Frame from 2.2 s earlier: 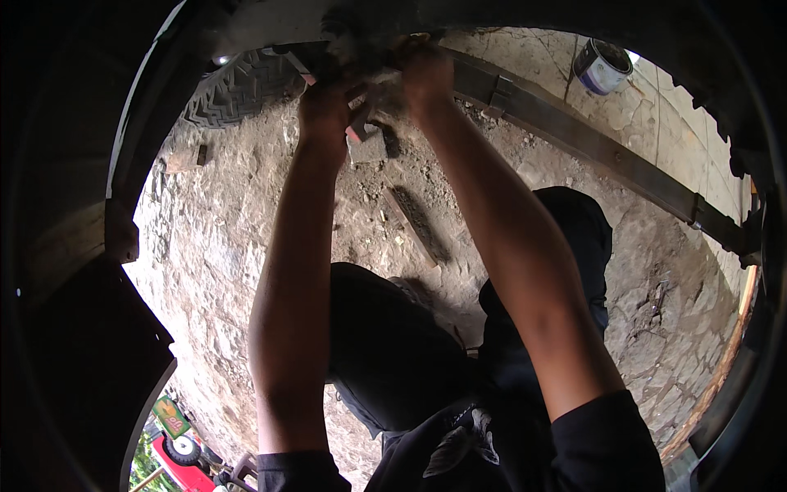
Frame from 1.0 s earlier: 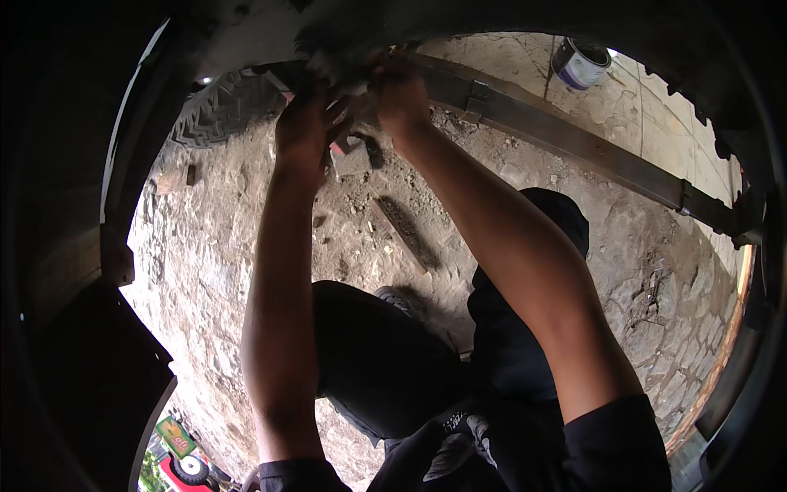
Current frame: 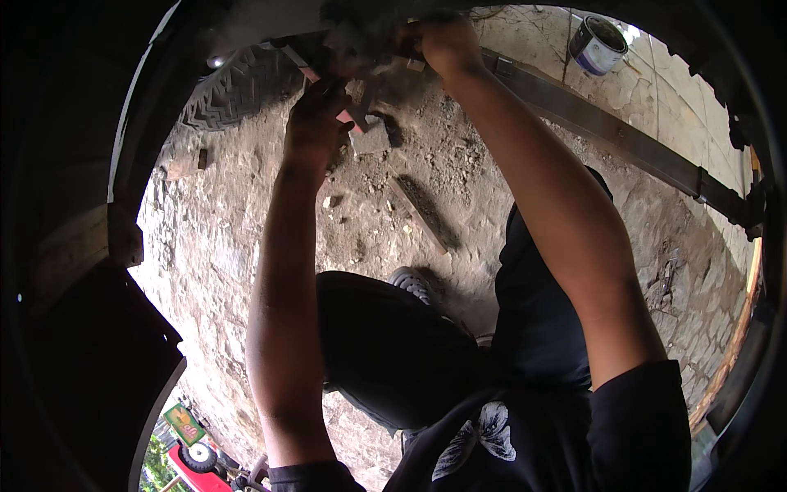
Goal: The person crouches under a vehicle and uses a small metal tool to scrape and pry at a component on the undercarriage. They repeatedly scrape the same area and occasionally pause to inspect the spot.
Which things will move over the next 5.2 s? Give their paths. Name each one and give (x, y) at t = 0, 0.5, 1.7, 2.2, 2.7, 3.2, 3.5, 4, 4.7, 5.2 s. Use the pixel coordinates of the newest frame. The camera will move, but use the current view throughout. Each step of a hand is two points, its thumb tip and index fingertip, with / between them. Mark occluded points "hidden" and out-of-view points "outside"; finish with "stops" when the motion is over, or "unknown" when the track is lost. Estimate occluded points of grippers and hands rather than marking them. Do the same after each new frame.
small thin brownish scraping tool: (414, 61) (385, 68) (381, 66) (374, 70) (375, 66) (375, 114) (366, 162) (390, 177) (378, 170) (367, 168)
left hand: (345, 83)/(343, 73) (370, 81)/(373, 75) (347, 58)/(360, 54) (316, 69)/(335, 63) (329, 61)/(352, 59) (355, 116)/(365, 109) (357, 164)/(358, 147) (377, 181)/(377, 158) (363, 177)/(361, 156) (351, 187)/(346, 156)
right hand: (413, 35)/(408, 30) (405, 51)/(410, 48) (392, 58)/(398, 60) (399, 71)/(402, 63) (401, 61)/(403, 62) (387, 121)/(378, 110) (378, 164)/(359, 171) (417, 189)/(389, 186) (393, 175)/(379, 170) (393, 189)/(379, 157)

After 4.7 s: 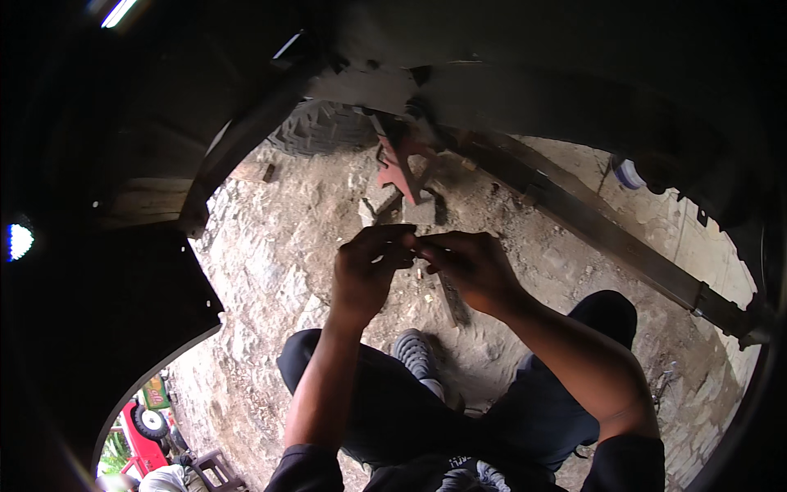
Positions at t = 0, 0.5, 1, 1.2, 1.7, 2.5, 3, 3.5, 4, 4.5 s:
small thin brownish scraping tool: (416, 244) (408, 239) (421, 249) (422, 253) (419, 253) (410, 239) (435, 204) (453, 150) (444, 154) (436, 158)
left hand: (404, 245)/(406, 229) (393, 250)/(395, 225) (408, 254)/(405, 230) (408, 255)/(406, 234) (411, 254)/(410, 240) (405, 250)/(400, 234) (429, 217)/(429, 195) (439, 156)/(430, 141) (422, 153)/(425, 144) (427, 157)/(430, 146)
right hand: (425, 250)/(417, 243) (423, 261)/(419, 233) (427, 253)/(421, 236) (429, 254)/(423, 237) (427, 250)/(420, 236) (421, 263)/(409, 240) (445, 211)/(434, 192) (475, 131)/(477, 131) (442, 151)/(441, 139) (452, 155)/(461, 144)

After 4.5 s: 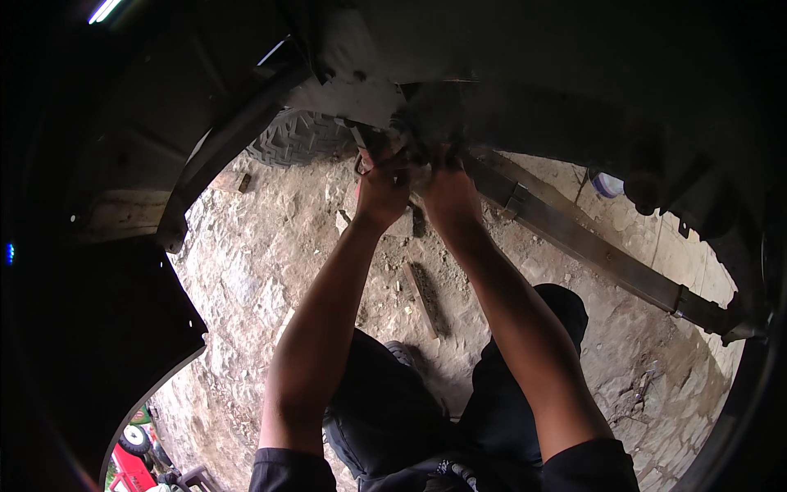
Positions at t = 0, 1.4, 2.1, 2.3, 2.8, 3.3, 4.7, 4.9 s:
small thin brownish scraping tool: (418, 170) (428, 166) (428, 166) (431, 164) (438, 164) (432, 165) (442, 162) (427, 165)
left hand: (409, 169)/(411, 158) (419, 164)/(407, 157) (410, 164)/(407, 160) (414, 155)/(416, 158) (420, 160)/(423, 166) (419, 161)/(425, 166) (420, 167)/(424, 167) (414, 167)/(418, 164)
right hand: (435, 167)/(443, 156) (447, 153)/(443, 152) (445, 155)/(447, 153) stops

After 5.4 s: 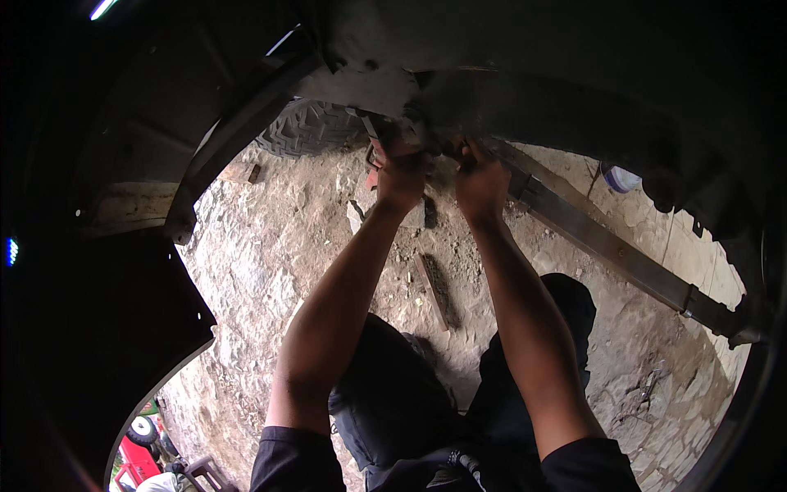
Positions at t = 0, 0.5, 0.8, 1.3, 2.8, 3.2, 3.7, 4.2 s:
small thin brownish scraping tool: (444, 157) (456, 154) (450, 154) (445, 159) (440, 161) (462, 147) (443, 158) (454, 153)
right hand: (472, 148)/(469, 135) (468, 146)/(467, 139) (465, 145)/(463, 136) (454, 156)/(460, 145) (457, 147)/(461, 138) (460, 143)/(463, 141) (460, 153)/(458, 144) (453, 142)/(465, 140)

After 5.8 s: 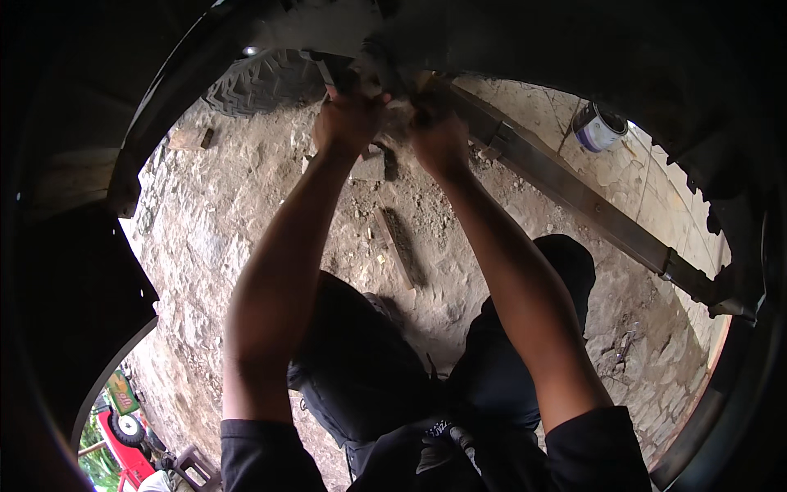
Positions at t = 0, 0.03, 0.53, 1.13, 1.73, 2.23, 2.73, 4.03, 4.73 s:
small thin brownish scraping tool: (400, 106) (400, 109) (427, 144) (426, 182) (405, 101) hidden hidden hidden hidden
left hand: (390, 102)/(372, 109) (389, 104)/(373, 109) (423, 153)/(421, 135) (419, 191)/(421, 179) (383, 116)/(384, 107) (388, 88)/(384, 83) (388, 92)/(384, 86) stops
right hand: (410, 113)/(411, 105) (407, 122)/(407, 114) (435, 147)/(423, 148) (430, 193)/(418, 161) (426, 90)/(423, 88) (428, 75)/(440, 69) (409, 76)/(434, 63) (418, 71)/(434, 57) (421, 63)/(435, 51)

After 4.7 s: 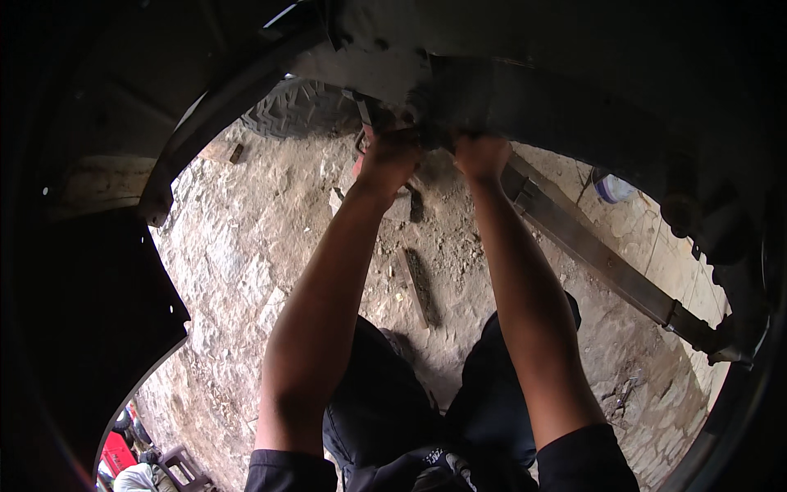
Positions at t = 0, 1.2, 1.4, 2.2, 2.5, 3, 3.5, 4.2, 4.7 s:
small thin brownish scraping tool: hidden hidden hidden (450, 163) (453, 215) (445, 237) (447, 223) (404, 225) (402, 225)
left hand: (426, 147)/(428, 134) (432, 149)/(428, 129) (422, 169)/(421, 138) (435, 175)/(437, 166) (444, 218)/(448, 202) (439, 239)/(445, 225) (437, 230)/(441, 216) (390, 215)/(397, 212) (389, 219)/(391, 210)
right hand: (464, 118)/(477, 107) (455, 122)/(473, 107) (453, 128)/(469, 111) (466, 157)/(465, 157) (461, 212)/(459, 208) (457, 235)/(451, 229) (455, 235)/(453, 223) (416, 233)/(414, 220) (408, 243)/(411, 223)

